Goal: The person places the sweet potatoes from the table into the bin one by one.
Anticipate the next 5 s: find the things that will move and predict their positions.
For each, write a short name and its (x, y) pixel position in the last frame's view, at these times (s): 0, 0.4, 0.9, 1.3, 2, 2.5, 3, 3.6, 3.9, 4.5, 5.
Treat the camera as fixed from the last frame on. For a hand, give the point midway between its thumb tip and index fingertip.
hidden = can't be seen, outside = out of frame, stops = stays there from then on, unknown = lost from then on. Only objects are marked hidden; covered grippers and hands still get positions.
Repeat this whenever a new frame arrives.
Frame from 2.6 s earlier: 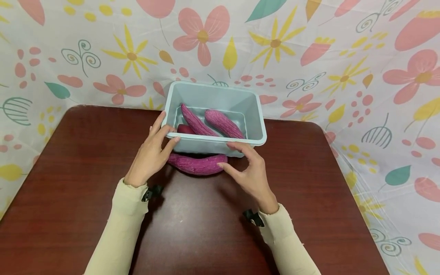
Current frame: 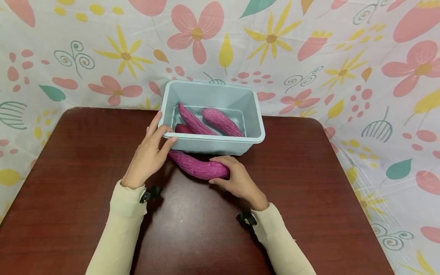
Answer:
long curved purple sweet potato: (199, 168) (201, 169) (211, 171) (219, 166) (217, 163) (218, 162) (213, 141) (211, 122) (210, 117) (222, 125) (222, 125)
right hand: (217, 171) (220, 172) (230, 174) (239, 171) (240, 170) (243, 168) (237, 147) (229, 127) (228, 121) (236, 112) (237, 120)

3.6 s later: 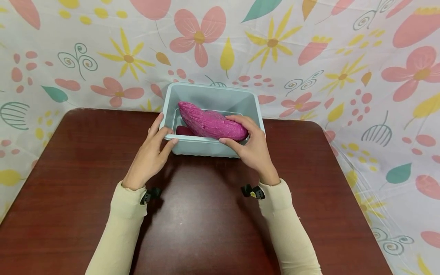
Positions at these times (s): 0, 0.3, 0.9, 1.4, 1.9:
long curved purple sweet potato: (212, 124) (211, 120) (222, 127) stops
right hand: (230, 130) (229, 123) (237, 114) (238, 122) (234, 152)

